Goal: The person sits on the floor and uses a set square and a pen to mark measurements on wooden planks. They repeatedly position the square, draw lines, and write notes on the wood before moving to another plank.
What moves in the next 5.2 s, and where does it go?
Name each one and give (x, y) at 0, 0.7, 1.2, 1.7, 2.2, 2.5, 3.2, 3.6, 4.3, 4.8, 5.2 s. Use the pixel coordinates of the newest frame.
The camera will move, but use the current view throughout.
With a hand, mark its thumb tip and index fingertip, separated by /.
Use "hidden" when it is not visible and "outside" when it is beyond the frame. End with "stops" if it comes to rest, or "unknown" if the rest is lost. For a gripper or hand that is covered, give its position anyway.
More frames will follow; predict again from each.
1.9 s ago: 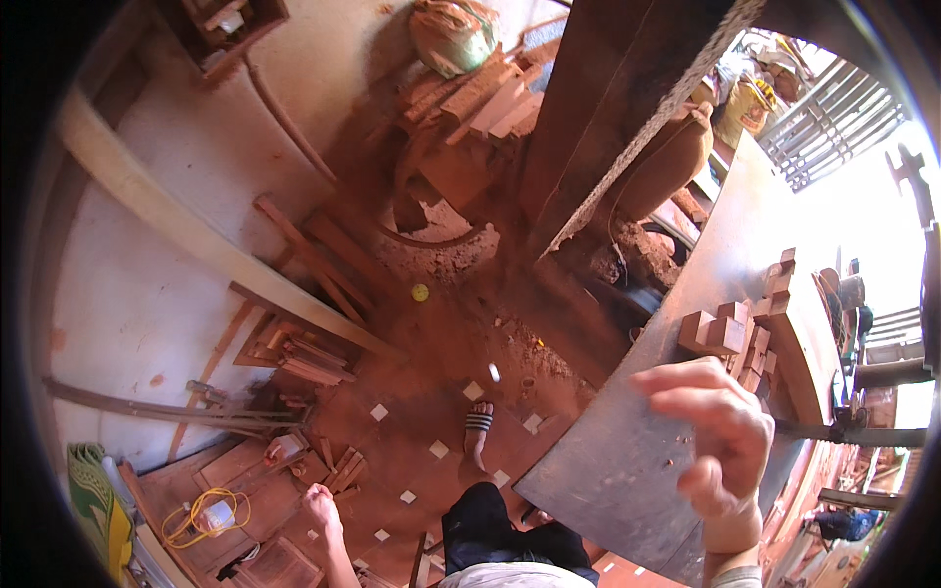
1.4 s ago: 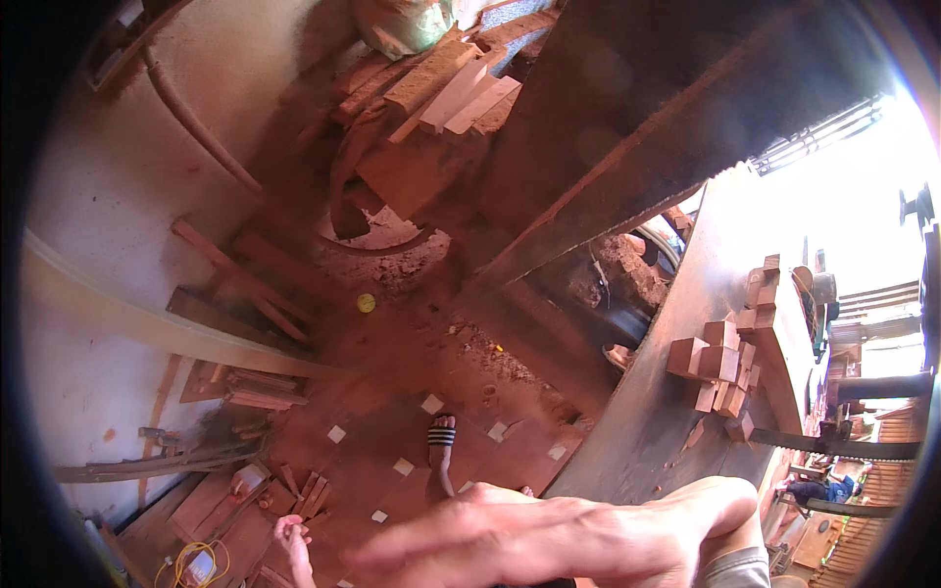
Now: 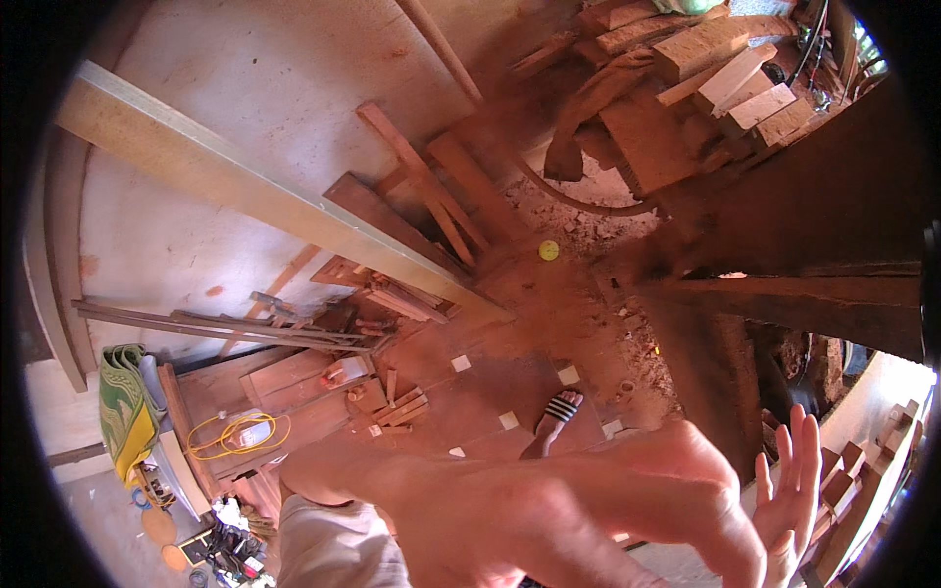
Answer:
left hand: outside outside (579, 358)/(562, 338) (497, 469)/(471, 458) (615, 474)/(626, 446) (622, 579)/(626, 562) outside outside outside outside outside
right hand: (779, 532)/(803, 406) (755, 510)/(783, 433) (748, 539)/(777, 461) outside/(770, 539) outside outside outside outside outside outside outside

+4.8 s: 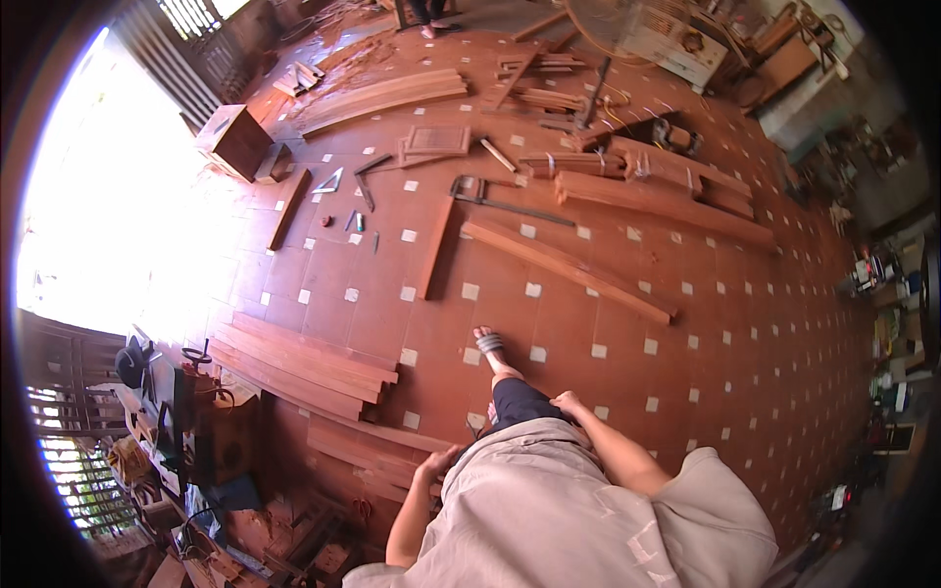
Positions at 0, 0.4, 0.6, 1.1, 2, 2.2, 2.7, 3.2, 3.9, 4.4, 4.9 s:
left hand: (456, 448)/(458, 462) (368, 372)/(383, 379) (347, 358)/(361, 364) (239, 313)/(250, 319) (191, 220)/(189, 230) (178, 200)/(177, 205) (178, 208)/(180, 212) (165, 258)/(167, 261) (152, 226)/(154, 229) (146, 216)/(149, 220) (142, 191)/(144, 195)
right hand: (546, 399)/(554, 407) (448, 260)/(462, 265) (412, 225)/(425, 232) (273, 233)/(287, 239) (227, 189)/(232, 191) (212, 180)/(218, 181) (198, 194)/(202, 196) (193, 170)/(198, 170) (220, 174)/(220, 177) (201, 156)/(201, 159) (180, 173)/(179, 176)

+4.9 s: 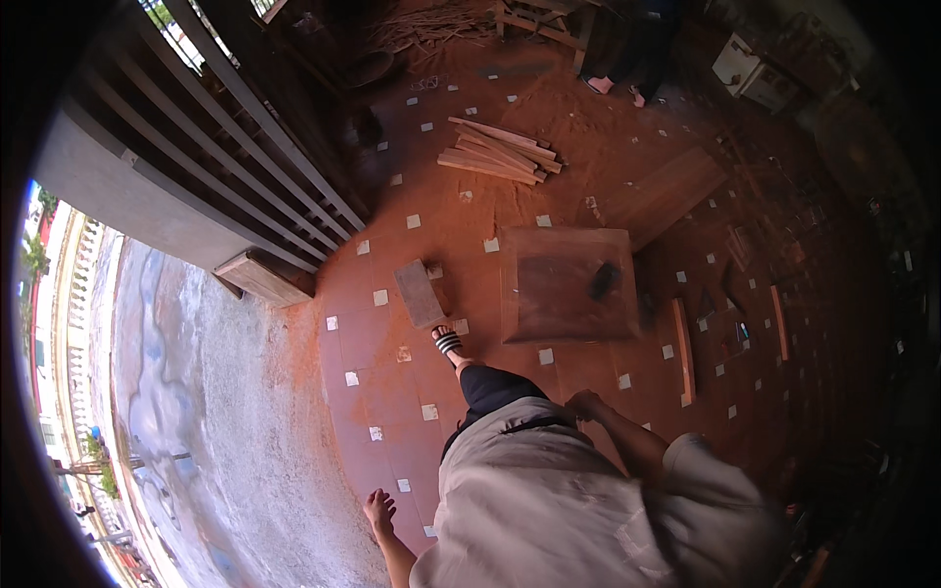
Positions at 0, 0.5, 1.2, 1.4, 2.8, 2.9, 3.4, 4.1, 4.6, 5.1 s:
small wooden cabinet: (569, 284) (569, 284) (569, 284) (566, 298) (453, 238) stops
left hand: (380, 490)/(381, 489) (384, 448)/(385, 449) (481, 380)/(476, 390) (496, 359)/(494, 380) (368, 313)/(358, 324) (383, 358)/(370, 367) (473, 415)/(466, 416) (554, 357)/(542, 358) (571, 285)/(558, 285) (612, 306)/(600, 305)
right hand: (566, 408)/(574, 414) (584, 405)/(585, 413) (636, 361)/(637, 371) (631, 330)/(630, 341) (455, 319)/(461, 325) (517, 343)/(519, 351) (648, 447)/(644, 453) (672, 429)/(665, 435) (660, 442)/(651, 449) (656, 469)/(646, 473)

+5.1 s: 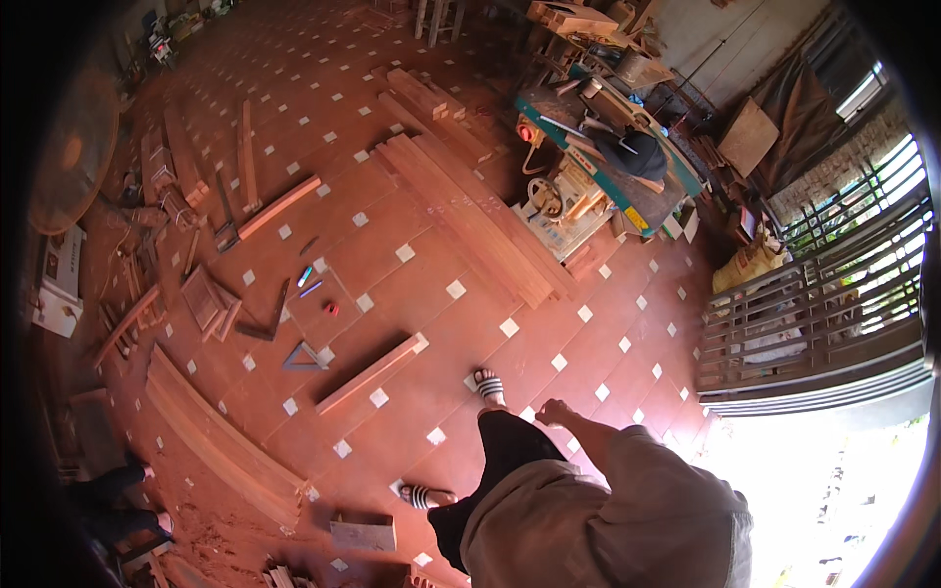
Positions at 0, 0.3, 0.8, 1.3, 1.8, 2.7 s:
short wooden plank: (370, 373) (370, 373) (370, 373) (370, 373) (366, 377) (488, 491)
left hand: (412, 567)/(415, 567) (438, 522)/(437, 522) (456, 474)/(457, 477) (477, 411)/(483, 415) (388, 345)/(389, 367) (506, 473)/(511, 484)
right hand: (536, 415)/(542, 417) (582, 366)/(584, 373) (564, 308)/(568, 312) (484, 246)/(492, 246) (393, 268)/(397, 268) (368, 323)/(364, 323)

